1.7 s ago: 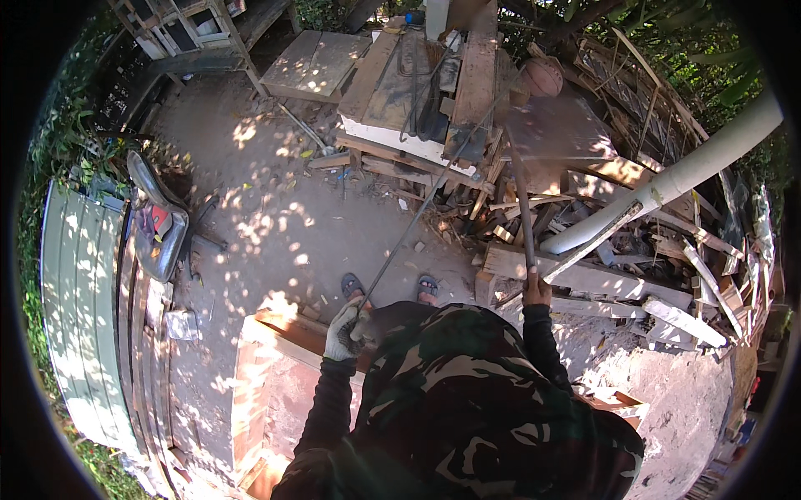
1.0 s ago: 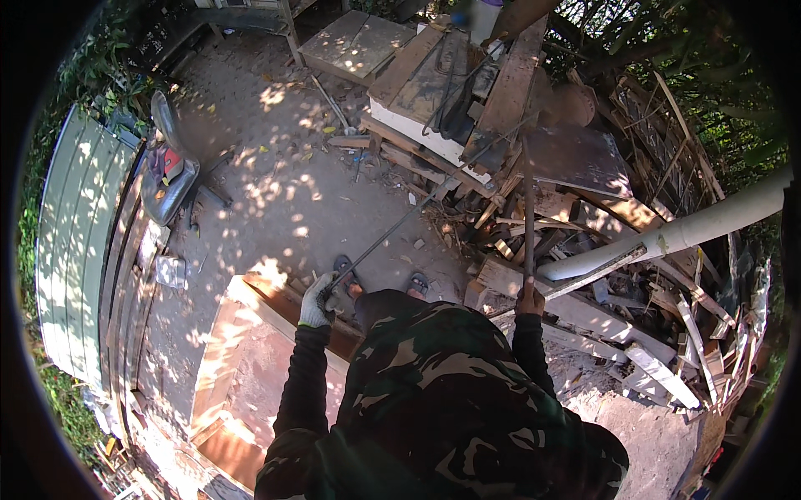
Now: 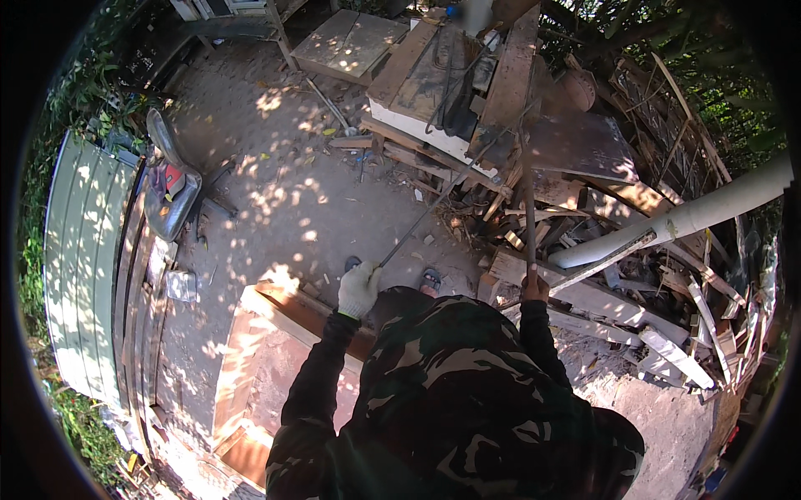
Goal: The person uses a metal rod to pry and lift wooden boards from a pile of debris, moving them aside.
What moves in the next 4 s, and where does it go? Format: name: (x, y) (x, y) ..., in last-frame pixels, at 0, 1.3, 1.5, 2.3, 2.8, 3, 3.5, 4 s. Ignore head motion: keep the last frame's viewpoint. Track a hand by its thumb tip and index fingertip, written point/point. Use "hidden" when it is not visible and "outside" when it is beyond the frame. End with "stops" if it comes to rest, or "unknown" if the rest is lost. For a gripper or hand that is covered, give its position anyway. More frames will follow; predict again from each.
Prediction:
long thin steel rebar: (447, 191) (449, 184) (452, 183) (451, 182) (475, 161) (470, 170) stops
rusty metal bending lever: (529, 206) (520, 217) (519, 217) (519, 208) (485, 224) (481, 230) (499, 229) (531, 223)
right hand: (533, 264)/(525, 285) (535, 271)/(532, 286) (540, 266)/(540, 282) (548, 263)/(555, 269) (482, 283)/(486, 299) (473, 284)/(476, 301) (503, 286)/(511, 304) (564, 270)/(575, 286)

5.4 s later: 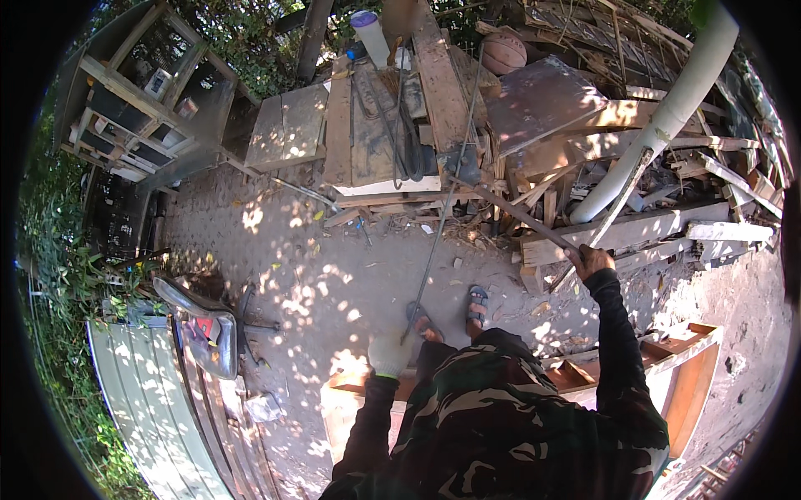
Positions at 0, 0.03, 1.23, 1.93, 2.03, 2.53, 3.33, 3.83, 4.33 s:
rusty metal bending lever: (521, 216) (520, 218) (535, 183) (510, 224) (506, 227) (526, 213) (526, 204) (505, 241) (508, 240)
right hand: (568, 251)/(584, 255) (567, 253)/(582, 257) (587, 193)/(602, 194) (546, 268)/(561, 273) (540, 276)/(554, 281) (569, 248)/(584, 253) (575, 233)/(591, 238) (529, 289)/(541, 302) (533, 297)/(540, 314)

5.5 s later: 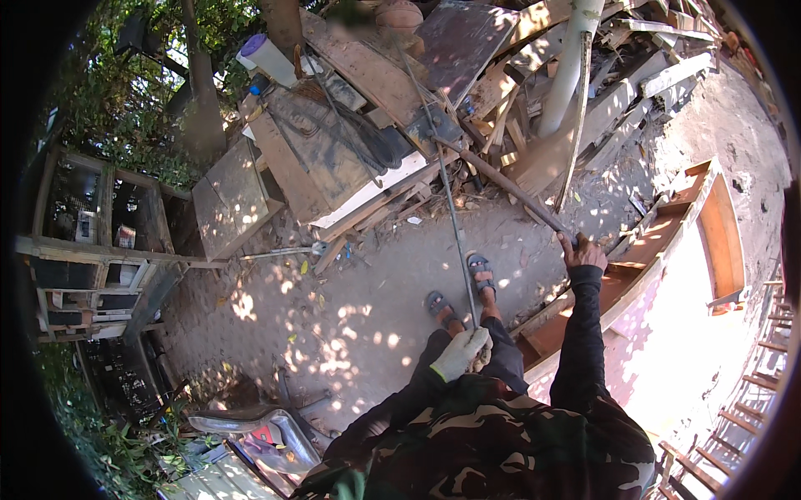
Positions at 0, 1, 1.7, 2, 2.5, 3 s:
rusty metal bending lever: (508, 186) (531, 116) (520, 78) (521, 82) (517, 106) (520, 111)
left hand: (483, 333)/(487, 349) (477, 341)/(473, 347) (501, 333)/(491, 340) (506, 333)/(498, 344) (502, 313)/(505, 318) (503, 312)/(519, 323)
right hand: (559, 237)/(577, 247) (592, 114)/(616, 108) (566, 58)/(583, 33) (574, 69)/(593, 46) (586, 102)/(608, 93) (591, 111)/(610, 108)

